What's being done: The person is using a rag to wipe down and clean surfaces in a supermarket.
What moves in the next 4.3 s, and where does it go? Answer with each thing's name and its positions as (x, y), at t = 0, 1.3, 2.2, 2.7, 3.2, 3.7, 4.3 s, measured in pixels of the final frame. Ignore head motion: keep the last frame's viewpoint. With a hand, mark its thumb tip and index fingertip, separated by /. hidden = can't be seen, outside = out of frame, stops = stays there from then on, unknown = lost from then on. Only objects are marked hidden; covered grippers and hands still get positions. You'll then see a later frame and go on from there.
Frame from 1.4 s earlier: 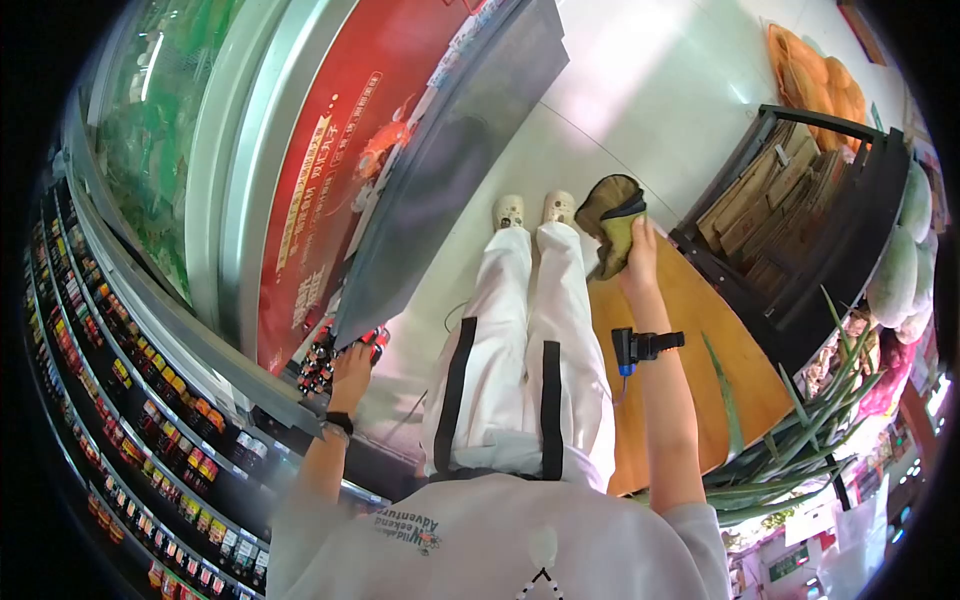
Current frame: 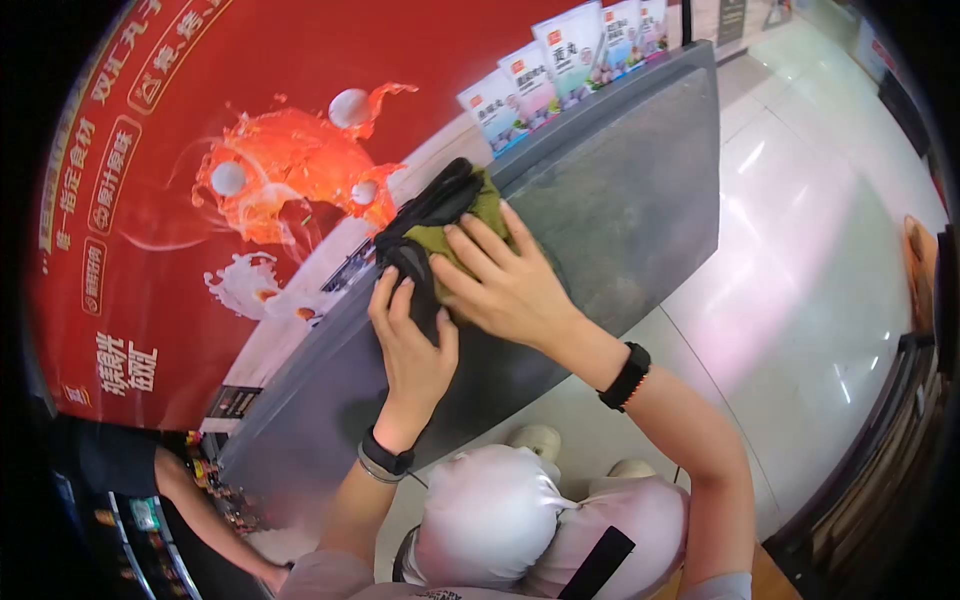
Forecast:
olive green rag with black trim: (442, 225) (639, 108) (553, 281) (545, 278) (599, 307) (628, 262) (590, 350)
left hand: (432, 315)/(402, 282) (464, 308)/(445, 261) (488, 319)/(494, 282) (511, 352)/(520, 320) (595, 365)/(605, 331) (607, 306)/(621, 275) (566, 393)/(581, 369)
right hand: (446, 305)/(440, 261) (627, 96)/(658, 67) (543, 295)/(560, 256) (509, 334)/(511, 301) (559, 344)/(575, 314) (584, 286)/(606, 254) (559, 376)/(574, 352)

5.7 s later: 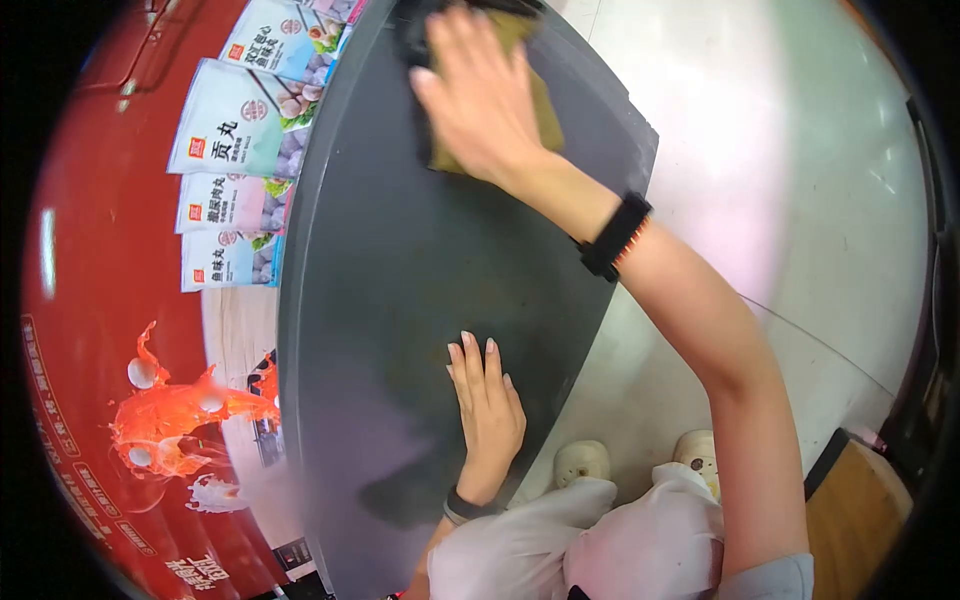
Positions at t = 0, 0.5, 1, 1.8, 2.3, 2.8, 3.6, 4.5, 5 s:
olive green rag with black trim: (483, 82) (577, 93) (643, 161) (597, 331) (649, 294) (413, 212) (295, 505) (313, 540) (286, 438)
right hand: (424, 76)/(442, 22) (564, 70)/(584, 42) (644, 135)/(659, 131) (596, 319)/(611, 307) (692, 282)/(631, 252) (366, 118)/(377, 117) (320, 531)/(300, 526) (325, 562)/(307, 557) (323, 458)/(268, 453)

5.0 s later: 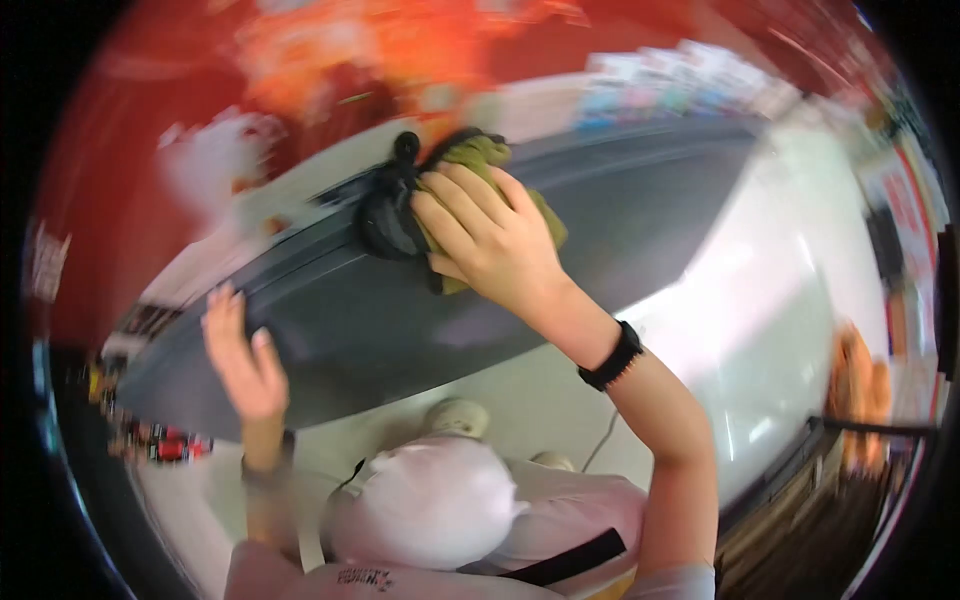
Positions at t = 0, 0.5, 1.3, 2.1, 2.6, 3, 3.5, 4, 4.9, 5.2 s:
olive green rag with black trim: (453, 207) (726, 142) (506, 172) (187, 338) (149, 367) (131, 372) (138, 412) (388, 323) (813, 528) hidden
left hand: (253, 334)/(234, 296) (271, 320)/(249, 285) (292, 333)/(242, 288) (193, 408)/(168, 390) (156, 439)/(137, 426) (151, 487)/(138, 479) (151, 471)/(137, 465) (229, 422)/(222, 406) (107, 513)/(97, 468) unknown
right hand: (441, 255)/(422, 198) (729, 130)/(743, 119) (499, 208)/(501, 157) (187, 361)/(166, 345) (144, 397)/(123, 379) (128, 412)/(116, 399) (144, 454)/(131, 445) (396, 372)/(359, 355) (812, 542)/(842, 510) unknown

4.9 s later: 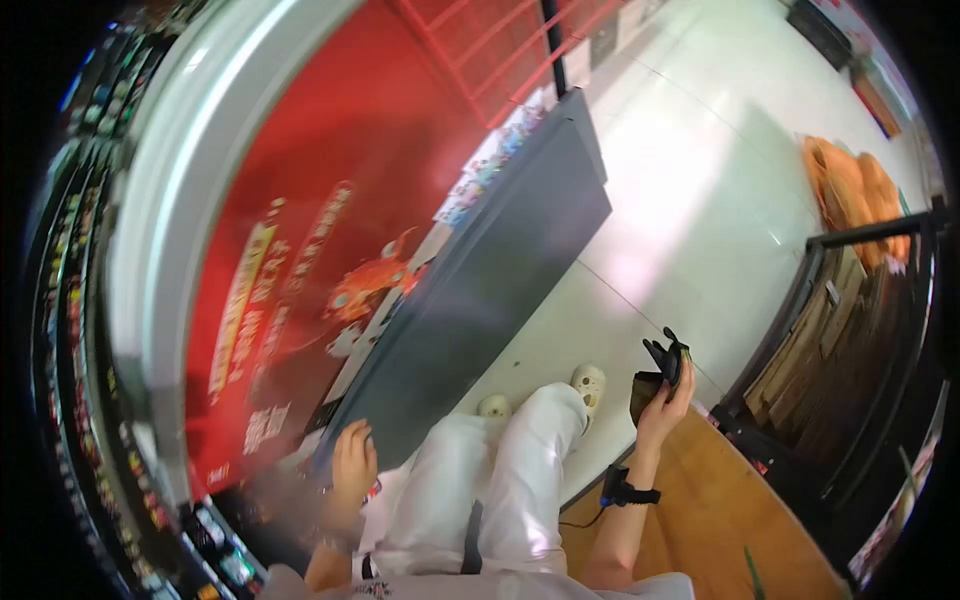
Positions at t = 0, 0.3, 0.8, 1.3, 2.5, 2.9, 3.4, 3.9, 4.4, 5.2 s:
olive green rag with black trim: (658, 376) (675, 413) (480, 545) (271, 517) outside outside outside outside outside outside
left hand: (379, 432)/(377, 419) (393, 475)/(394, 455) (267, 530)/(268, 517) (238, 569)/(231, 556) outside outside outside outside outside outside
right hand: (670, 385)/(687, 364) (691, 419)/(717, 391) (499, 536)/(454, 488) (252, 481)/(212, 427) outside outside outside outside outside outside

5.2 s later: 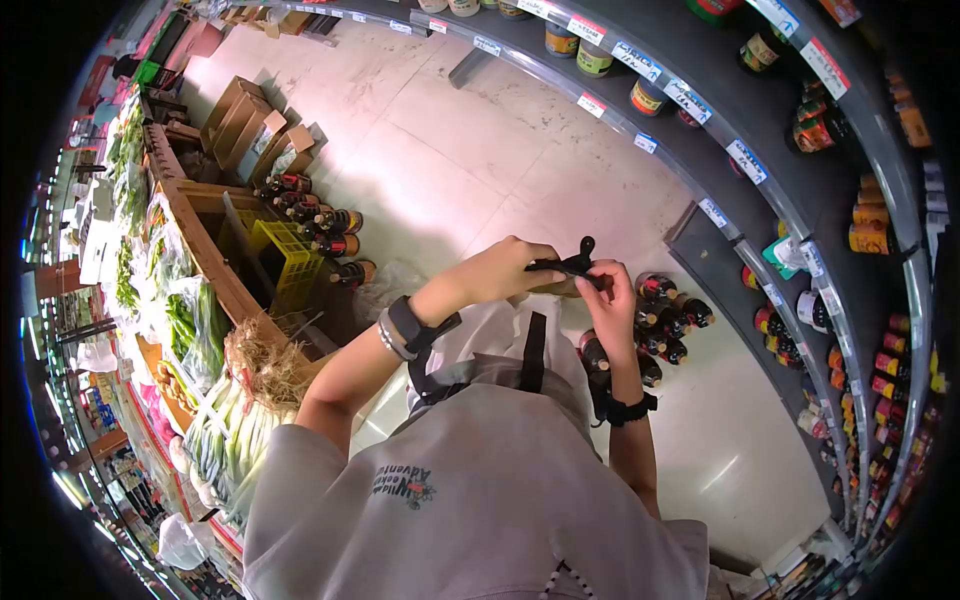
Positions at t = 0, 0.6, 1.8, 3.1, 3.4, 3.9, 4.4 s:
olive green rag with black trim: (567, 270) (521, 210) (624, 221) (575, 188) (577, 194) (586, 201) (618, 210)
left hand: (553, 284)/(549, 275) (505, 184)/(510, 172) (456, 160)/(462, 157) (563, 191)/(576, 180) (567, 192)/(573, 188) (584, 197)/(588, 194) (614, 201)/(618, 202)
right hand: (573, 283)/(587, 272) (544, 231)/(546, 217) (630, 221)/(637, 223) (575, 193)/(577, 191) (577, 198)/(579, 194) (594, 209)/(593, 203) (623, 215)/(622, 211)

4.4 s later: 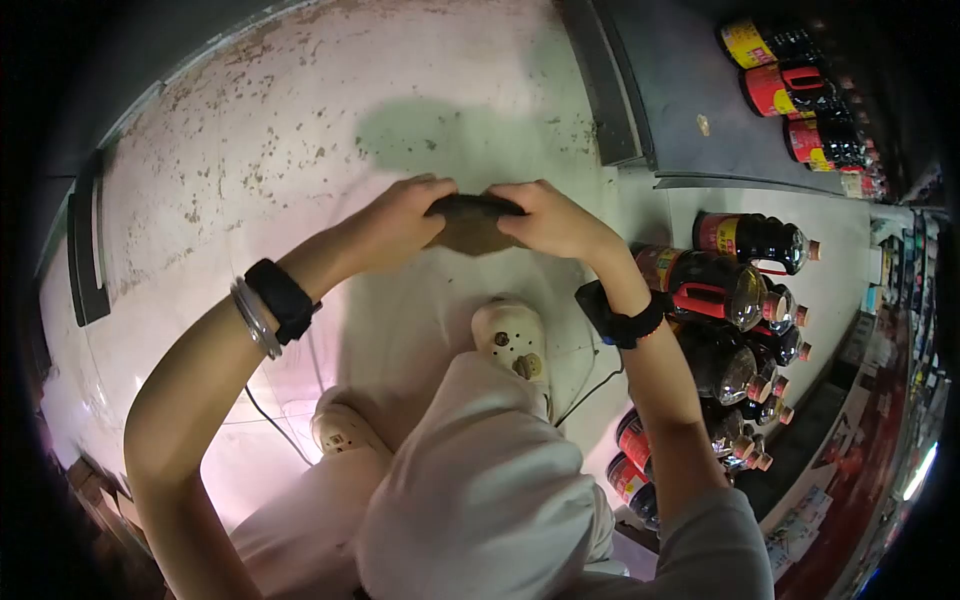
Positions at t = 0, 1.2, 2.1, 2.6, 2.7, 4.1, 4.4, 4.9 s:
olive green rag with black trim: (474, 222) (529, 173) (530, 172) (519, 170) (514, 169) (525, 132) (523, 128) (522, 115)
left hand: (438, 211)/(452, 200) (493, 229)/(502, 202) (501, 230)/(503, 208) (495, 240)/(496, 213) (498, 238)/(497, 212) (442, 155)/(441, 150) (517, 164)/(513, 132) (514, 146)/(513, 113)
right hand: (504, 221)/(489, 209) (520, 180)/(544, 148) (516, 187)/(545, 148) (513, 186)/(540, 148) (513, 187)/(538, 152) (517, 120)/(537, 92) (525, 135)/(546, 104) (521, 112)/(536, 84)

